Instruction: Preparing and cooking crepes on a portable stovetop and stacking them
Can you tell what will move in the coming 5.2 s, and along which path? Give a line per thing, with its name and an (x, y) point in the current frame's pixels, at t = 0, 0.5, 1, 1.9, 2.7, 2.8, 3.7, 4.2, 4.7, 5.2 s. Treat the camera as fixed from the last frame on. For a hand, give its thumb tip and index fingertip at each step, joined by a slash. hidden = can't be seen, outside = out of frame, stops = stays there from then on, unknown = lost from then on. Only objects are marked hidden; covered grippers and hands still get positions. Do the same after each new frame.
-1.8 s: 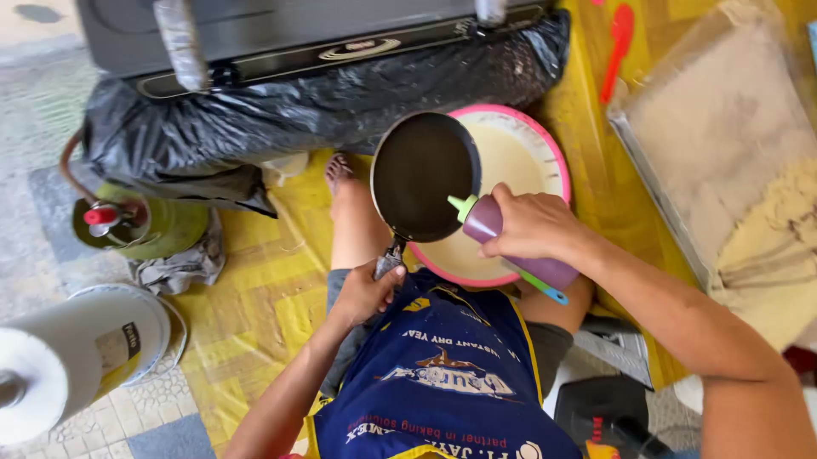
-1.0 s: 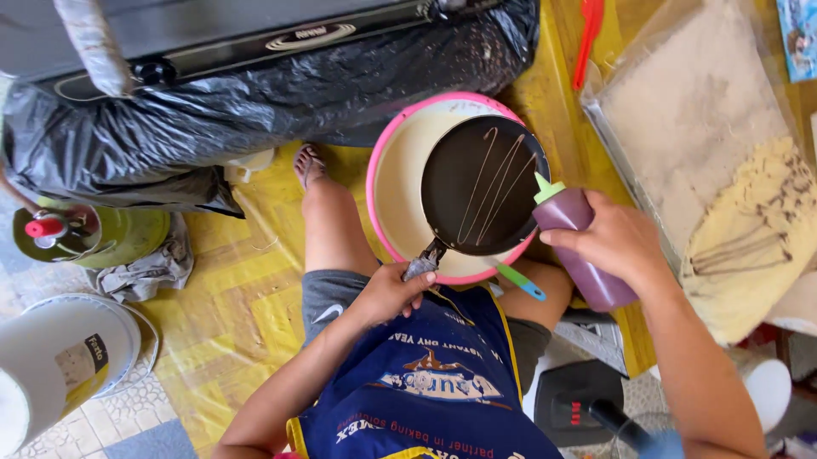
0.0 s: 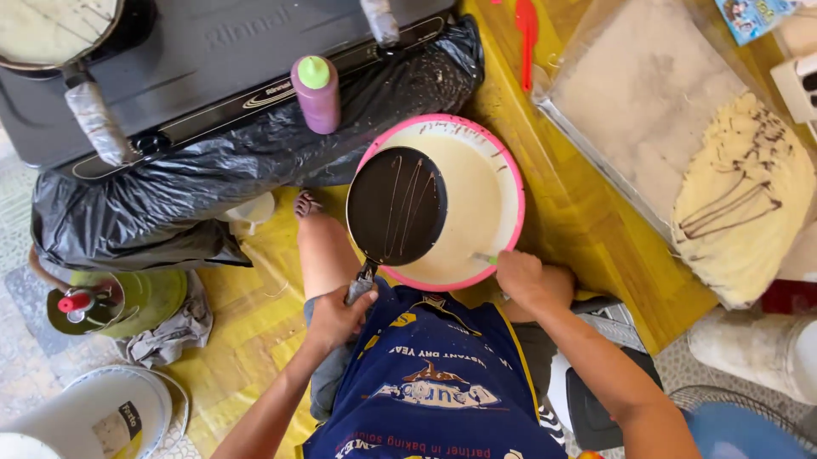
small black frying pan with wrapped handle: (397, 207) (420, 159) (424, 146) (493, 155) (436, 164) (425, 164) (455, 177) (485, 165) outside outside
small black frying pan with wrapped handle: (54, 28) (54, 28) (54, 28) (54, 28) (54, 28) (54, 28) (54, 28) outside outside (581, 149)
ladle with green handle: (488, 259) (529, 207) (496, 172) (509, 186) (530, 208) (516, 221) (469, 265) (488, 265) (508, 265) (508, 265)
left hand: (375, 295)/(360, 316) (377, 234)/(346, 239) (392, 210)/(385, 234) (451, 216)/(445, 242) (400, 246)/(372, 250) (383, 240)/(355, 244) (381, 235)/(377, 237) (403, 230)/(401, 224) (87, 82)/(124, 107) (51, 71)/(78, 90)
right hand: (500, 264)/(506, 269) (583, 237)/(585, 221) (564, 234)/(557, 207) (568, 248)/(571, 220) (572, 271)/(580, 249) (557, 272)/(562, 252) (454, 275)/(464, 264) (13, 70)/(18, 94) (495, 110)/(444, 82) (624, 271)/(591, 238)

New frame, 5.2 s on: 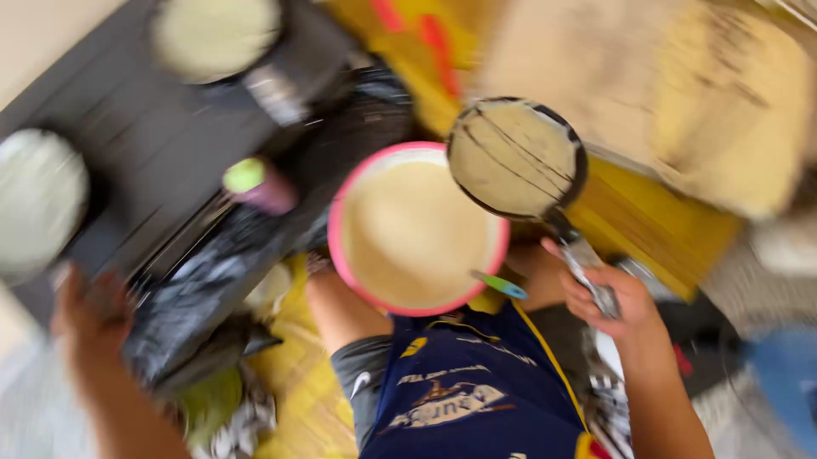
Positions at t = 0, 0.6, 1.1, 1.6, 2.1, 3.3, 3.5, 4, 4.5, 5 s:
small black frying pan with wrapped handle: (516, 159) (673, 164) (420, 100) (165, 380) (392, 241) (142, 375) (235, 318) (384, 233) (379, 212) (359, 197)
squeeze bottle with green nozzle: (260, 186) (260, 186) (260, 186) (261, 204) (446, 274) (265, 192) (241, 202) stops
ladle with green handle: (499, 284) (499, 284) (499, 284) (499, 284) (499, 284) hidden hidden (478, 236) (470, 237) (427, 198)
right hand: (587, 274)/(548, 248) (660, 259)/(705, 231) (516, 242)/(489, 249) (256, 243)/(278, 178) (432, 301)/(424, 244) (264, 222)/(267, 167) (339, 245)/(345, 202) (509, 246)/(510, 244) (529, 262)/(523, 238) (499, 239)/(485, 217)

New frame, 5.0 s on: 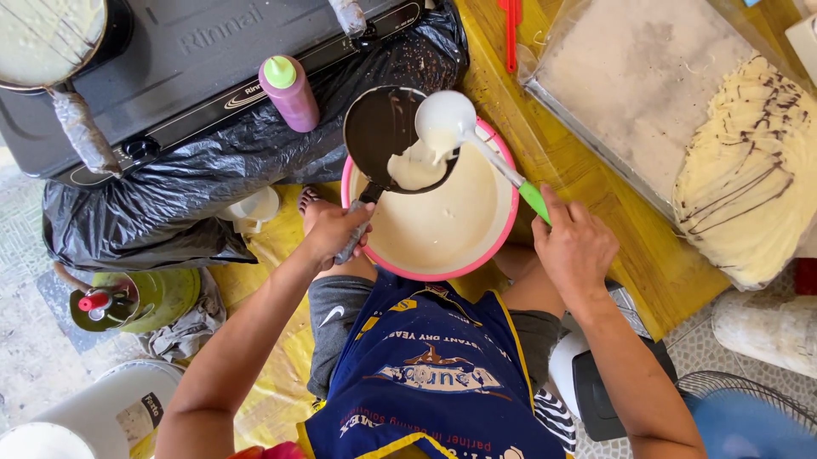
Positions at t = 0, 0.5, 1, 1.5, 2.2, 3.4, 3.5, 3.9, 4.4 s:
small black frying pan with wrapped handle: (398, 140) (431, 129) (471, 189) (495, 190) (434, 165) (423, 173) (414, 181) outside outside
small black frying pan with wrapped handle: (347, 15) (347, 15) (347, 15) (347, 15) (347, 15) (347, 15) (347, 15) outside (616, 156)
ladle with green handle: (488, 154) (490, 182) (507, 190) (551, 175) (518, 228) (506, 274) stops
left hand: (370, 207)/(367, 230) (422, 235)/(424, 248) (435, 243)/(421, 258) (453, 283)/(447, 290) (386, 239)/(363, 238) (376, 251)/(363, 251) (384, 265)/(372, 269) (362, 99)/(368, 114) outside/(334, 10)
right hand: (547, 216)/(544, 190) (561, 251)/(554, 225) (546, 250)/(556, 225) (580, 249)/(595, 223) (553, 272)/(556, 252) (426, 63)/(434, 45) (374, 10)/(373, 27) outside (632, 281)/(604, 256)

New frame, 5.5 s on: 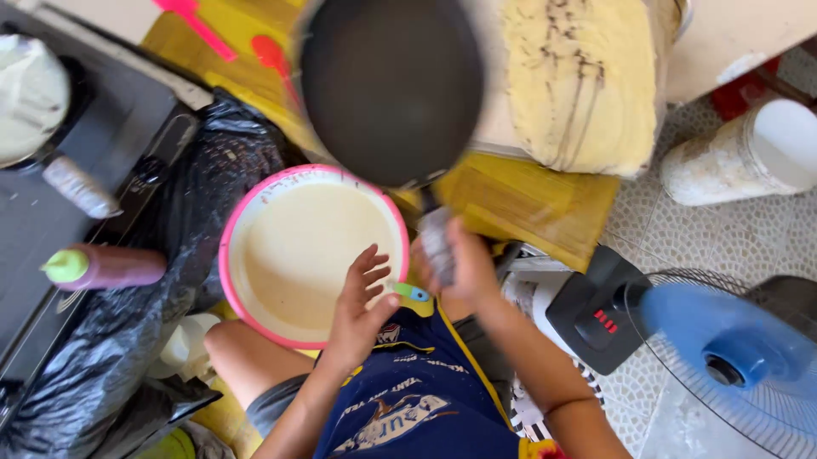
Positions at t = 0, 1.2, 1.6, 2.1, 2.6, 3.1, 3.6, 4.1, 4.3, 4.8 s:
small black frying pan with wrapped handle: (389, 87) (341, 242) (391, 234) (252, 243) (29, 456) (317, 228) (308, 214) (283, 206) (290, 209) (324, 173)
squeeze bottle with green nozzle: (108, 268) (366, 277) (419, 263) (302, 261) (120, 243) stops
ladle with green handle: (408, 292) (408, 292) (408, 292) (408, 292) (397, 274) (386, 257) (364, 249) (274, 254) (254, 249) (271, 282)
left hand: (395, 299)/(369, 249) (329, 351)/(333, 356) (371, 345)/(372, 348) (264, 368)/(271, 369) outside (300, 334)/(292, 350) (279, 312)/(260, 322) (262, 297)/(272, 313) (264, 305)/(289, 315) (315, 285)/(334, 294)
right hand: (427, 243)/(447, 235) (352, 301)/(365, 245) (395, 291)/(424, 244) (275, 279)/(297, 231) (180, 277)/(166, 203) (420, 250)/(423, 248) (452, 244)/(446, 219) (402, 252)/(378, 232) (392, 248)/(368, 228) (411, 284)/(384, 266)

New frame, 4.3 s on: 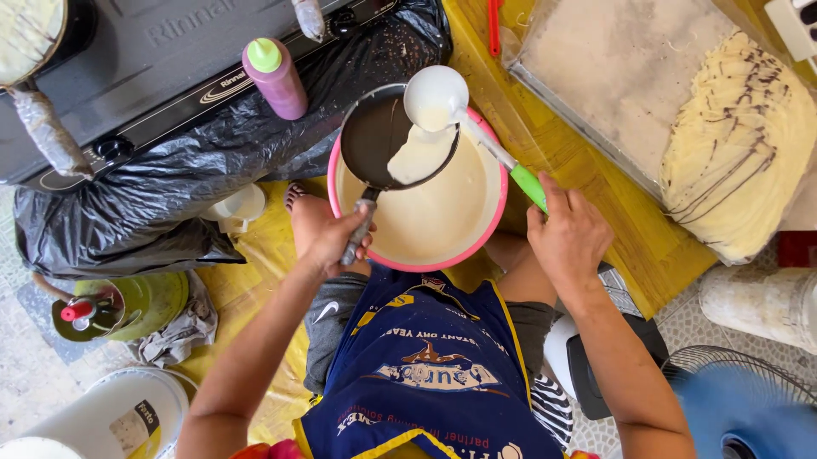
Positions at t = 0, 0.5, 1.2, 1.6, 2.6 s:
small black frying pan with wrapped handle: (397, 136) (450, 119) (475, 164) (473, 166) (423, 163)
ladle with green handle: (483, 138) (486, 175) (539, 164) (543, 159) (475, 246)
left hand: (365, 205)/(374, 227) (423, 210)/(427, 227) (428, 250)/(418, 256) (420, 241)/(408, 252) (355, 229)/(352, 217)
right hand: (543, 205)/(542, 177) (556, 241)/(549, 213) (574, 236)/(588, 209) (573, 229)/(589, 206) (483, 265)/(481, 246)

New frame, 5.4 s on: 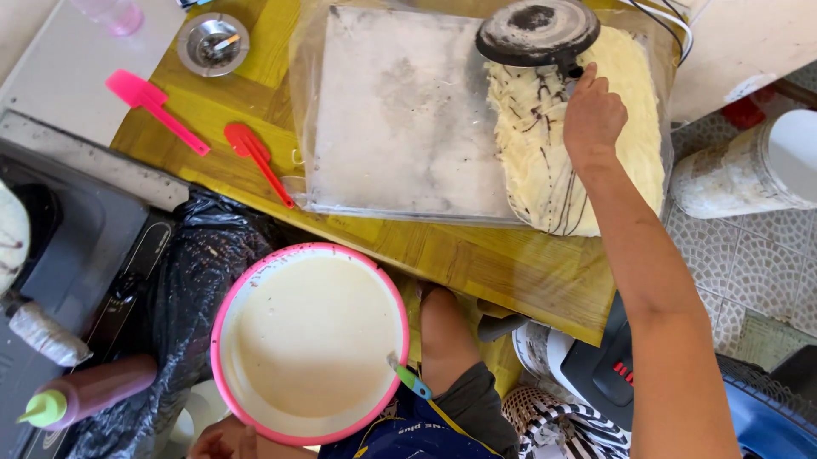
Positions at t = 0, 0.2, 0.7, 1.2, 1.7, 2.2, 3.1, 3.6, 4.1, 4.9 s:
small black frying pan with wrapped handle: (537, 33) (548, 20) (508, 10) (219, 138) outside outside (376, 339) (319, 317) outside (320, 353)
squeeze bottle with green nozzle: (92, 390) (92, 390) (92, 390) (92, 390) (92, 390) (92, 390) (92, 390) (92, 390) (97, 388) (329, 396)
left hand: (251, 434)/(218, 437) (258, 428)/(227, 437) (310, 429)/(297, 432) (338, 359)/(306, 318) outside outside (389, 452)/outside (348, 440)/(338, 423) outside (359, 432)/(366, 446)
right hand: (587, 103)/(598, 61) (596, 91)/(609, 55) (587, 26)/outside (364, 226)/(363, 260) (172, 387)/(158, 321) outside (598, 396)/(626, 371) (535, 425)/(524, 361) (139, 372)/(144, 322) (369, 380)/(354, 311)

